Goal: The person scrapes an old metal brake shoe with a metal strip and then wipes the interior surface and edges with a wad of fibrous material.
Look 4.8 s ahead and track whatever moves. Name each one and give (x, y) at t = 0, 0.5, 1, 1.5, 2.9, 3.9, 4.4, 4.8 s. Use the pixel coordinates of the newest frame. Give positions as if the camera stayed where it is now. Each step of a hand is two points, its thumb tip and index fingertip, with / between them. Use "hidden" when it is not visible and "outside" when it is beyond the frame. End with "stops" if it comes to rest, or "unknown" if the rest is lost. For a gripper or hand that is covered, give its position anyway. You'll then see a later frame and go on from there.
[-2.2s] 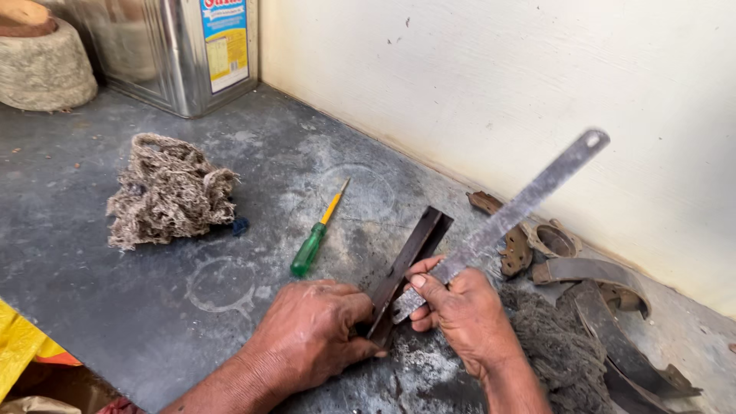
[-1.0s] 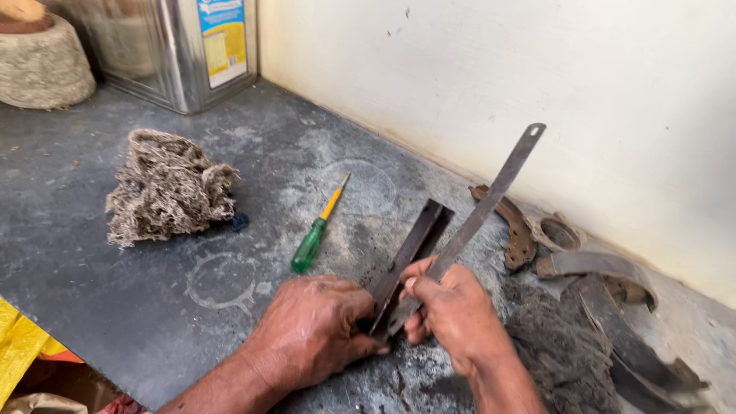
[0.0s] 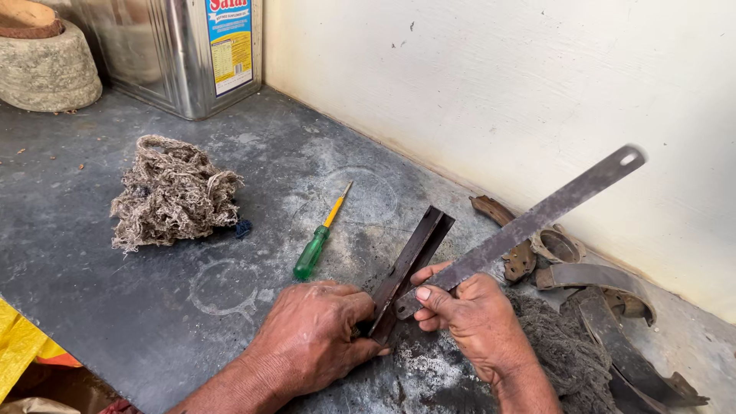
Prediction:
long flat metal strip: (517, 231) (513, 232) (499, 240) (470, 227) (488, 224) (516, 241) (513, 251) (517, 255)
right hand: (420, 288)/(416, 283) (424, 281)/(423, 278) (419, 289)/(418, 284) (396, 297)/(400, 291) (387, 298)/(400, 298) (397, 305)/(407, 311) (399, 301)/(404, 303) (403, 301)/(408, 303)

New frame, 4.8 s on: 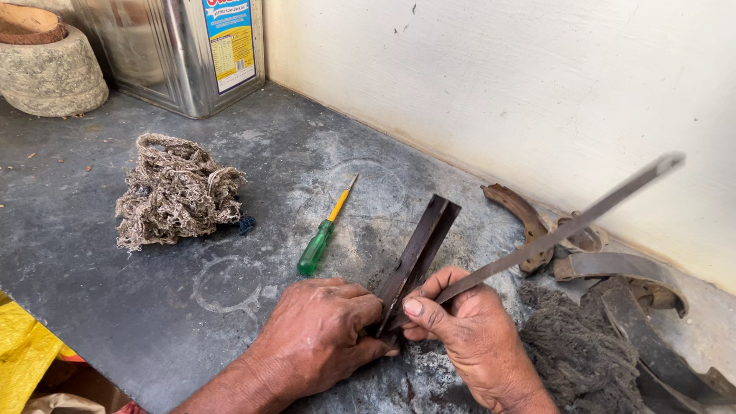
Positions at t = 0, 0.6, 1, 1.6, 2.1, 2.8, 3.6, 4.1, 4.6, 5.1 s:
dark curved metal brake shoe: (416, 262) (414, 264) (413, 262) (416, 260) (417, 263) (419, 265) (413, 269) (411, 276) (413, 269) (408, 266)
long flat metal strip: (535, 247) (589, 269) (584, 279) (583, 326) (594, 324) (595, 333) (592, 350) (601, 322) (571, 353) (469, 353)
left hand: (390, 357)/(369, 331) (388, 353)/(364, 329) (391, 355)/(364, 332) (387, 350)/(364, 329) (395, 356)/(370, 331) (393, 356)/(371, 329) (401, 360)/(373, 331) (396, 364)/(365, 335) (400, 354)/(400, 292) (405, 354)/(403, 292)
right hand: (415, 298)/(419, 300) (435, 293)/(445, 295) (441, 321)/(443, 317) (424, 340)/(433, 336) (424, 336)/(428, 329) (430, 339)/(434, 335) (430, 320)/(437, 320) (427, 308)/(428, 301) (439, 324)/(443, 317) (455, 300)/(454, 285)

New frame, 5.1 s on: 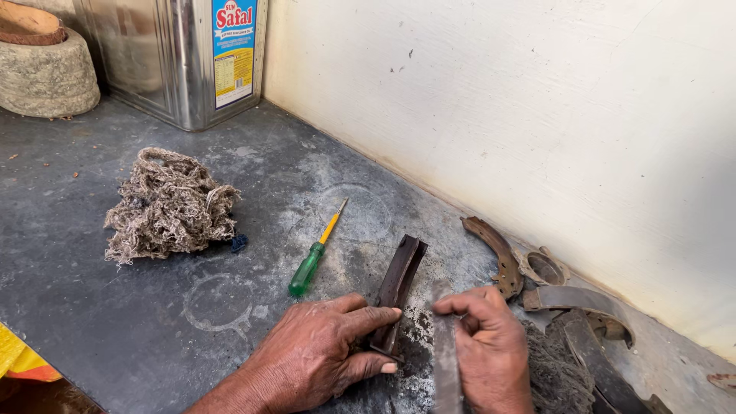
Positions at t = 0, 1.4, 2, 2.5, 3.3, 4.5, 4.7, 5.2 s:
long flat metal strip: (446, 374) (610, 376) (582, 310) (455, 383) hidden hidden hidden hidden
left hand: (392, 374)/(390, 315) (392, 381)/(383, 318) (393, 379)/(388, 310) (393, 378)/(385, 325) (382, 373)/(388, 322) (375, 367)/(385, 324) (390, 363)/(386, 327) (383, 355)/(384, 326)
right hand: (435, 322)/(435, 309) (503, 299)/(494, 293) (510, 293)/(499, 291) (421, 339)/(414, 324) (421, 361)/(415, 335) (399, 357)/(403, 321) (405, 348)/(407, 310) (393, 343)/(398, 306)

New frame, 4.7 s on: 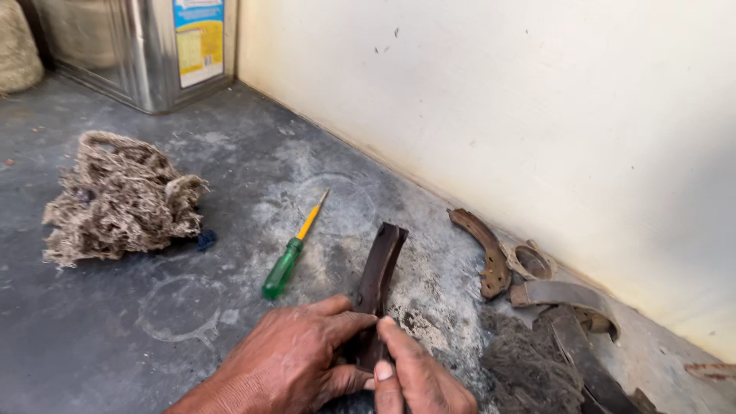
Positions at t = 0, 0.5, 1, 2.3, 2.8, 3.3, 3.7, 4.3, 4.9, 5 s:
dark curved metal brake shoe: (375, 291) (375, 290) (385, 293) (382, 296) (385, 297) (384, 294) (379, 293) (390, 295) (385, 302) (385, 302)
long flat metal strip: hidden hidden (406, 384) (483, 382) (549, 389) (534, 372) (551, 382) (516, 397) hidden hidden
small wad of fibrous cotton waste: hidden hidden hidden hidden (329, 353) (330, 348) (321, 350) (335, 345) (310, 339) (319, 334)
left hand: (374, 375)/(369, 334) (367, 365)/(367, 331) (384, 371)/(381, 308) (383, 380)/(370, 331) (384, 375)/(367, 328) (377, 368)/(363, 325) (372, 362)/(366, 322) (383, 361)/(371, 321) (363, 342)/(341, 277) (343, 272)/(333, 236)
right hand: (390, 355)/(392, 314) (377, 350)/(382, 309) (390, 336)/(393, 303) (436, 332)/(426, 320) (454, 331)/(439, 321) (445, 324)/(429, 322) (442, 328)/(428, 322) (435, 322)/(423, 315) (618, 341)/(525, 332) (615, 331)/(504, 302)

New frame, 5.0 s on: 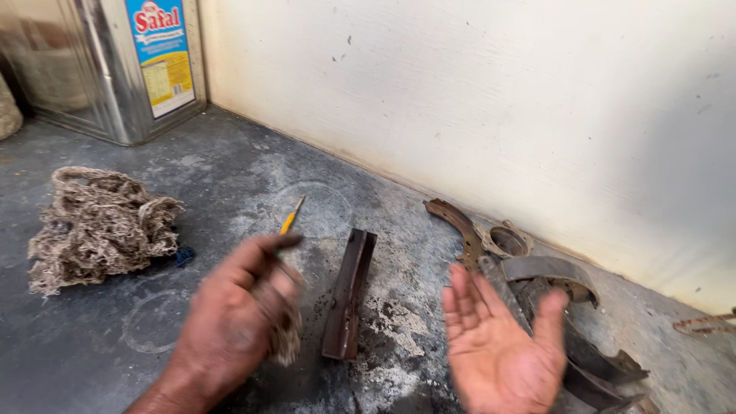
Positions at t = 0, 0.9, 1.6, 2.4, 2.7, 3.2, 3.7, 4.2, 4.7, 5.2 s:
dark curved metal brake shoe: (348, 293) (334, 281) (265, 244) (265, 318) (268, 337) (253, 337) (271, 351) (317, 341) (305, 306) (328, 319)
small wad of fibrous cotton waste: (285, 328) (409, 336) outside outside (383, 313) (377, 283) (376, 272) (391, 336) (312, 340) (378, 326)
left hand: (296, 268)/(296, 238) (349, 348)/(353, 304) (238, 306)/(239, 246) (210, 391)/(243, 330) (213, 413)/(247, 353) outside/(233, 353) outside/(248, 358) (253, 342)/(278, 275) (291, 327)/(304, 287) (295, 311)/(298, 261)
right hand: (567, 293)/(473, 282) (418, 336)/(417, 320) outside/(224, 402) (408, 405)/(393, 383) (378, 320)/(384, 303) (368, 289)/(380, 278) (365, 277)/(378, 254) (407, 346)/(394, 324) (319, 349)/(305, 319) (385, 335)/(365, 316)

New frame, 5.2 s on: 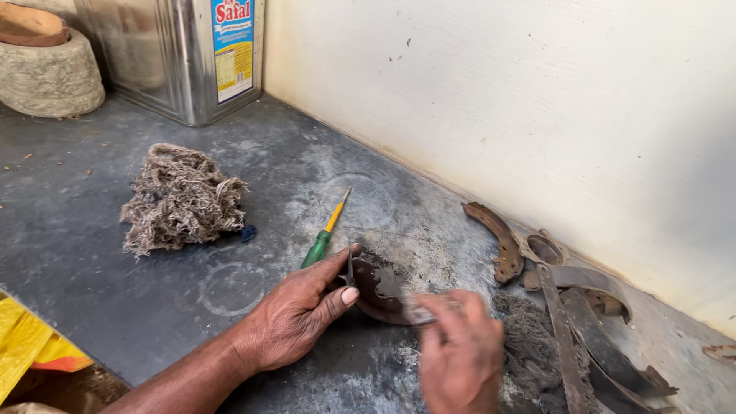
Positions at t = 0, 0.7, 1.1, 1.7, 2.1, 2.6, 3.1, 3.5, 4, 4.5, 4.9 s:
dark curved metal brake shoe: (377, 301) (380, 306) (367, 293) (358, 279) (365, 269) (369, 251) (371, 245) (376, 249) (389, 280) (384, 281) (381, 277)
small wad of fibrous cotton waste: (421, 313) (440, 312) (404, 310) (387, 298) (399, 298) (396, 294) (392, 286) (393, 290) (430, 305) (434, 296) (416, 302)
left hand: (355, 290)/(353, 247) (350, 283)/(348, 242) (347, 276)/(343, 237) (343, 262)/(341, 234) (364, 254)/(343, 222) (382, 276)/(363, 222) (377, 265)/(366, 227) (379, 267)/(366, 222) (386, 275)/(369, 220) (379, 266)/(359, 217) (375, 270)/(361, 220)
right hand: (427, 321)/(409, 302) (445, 324)/(431, 304) (417, 325)/(397, 306) (402, 318)/(391, 291) (392, 314)/(403, 287) (389, 311)/(402, 285) (389, 308)/(395, 279) (402, 305)/(392, 285) (441, 307)/(435, 305) (447, 290)/(438, 280) (409, 310)/(422, 283)

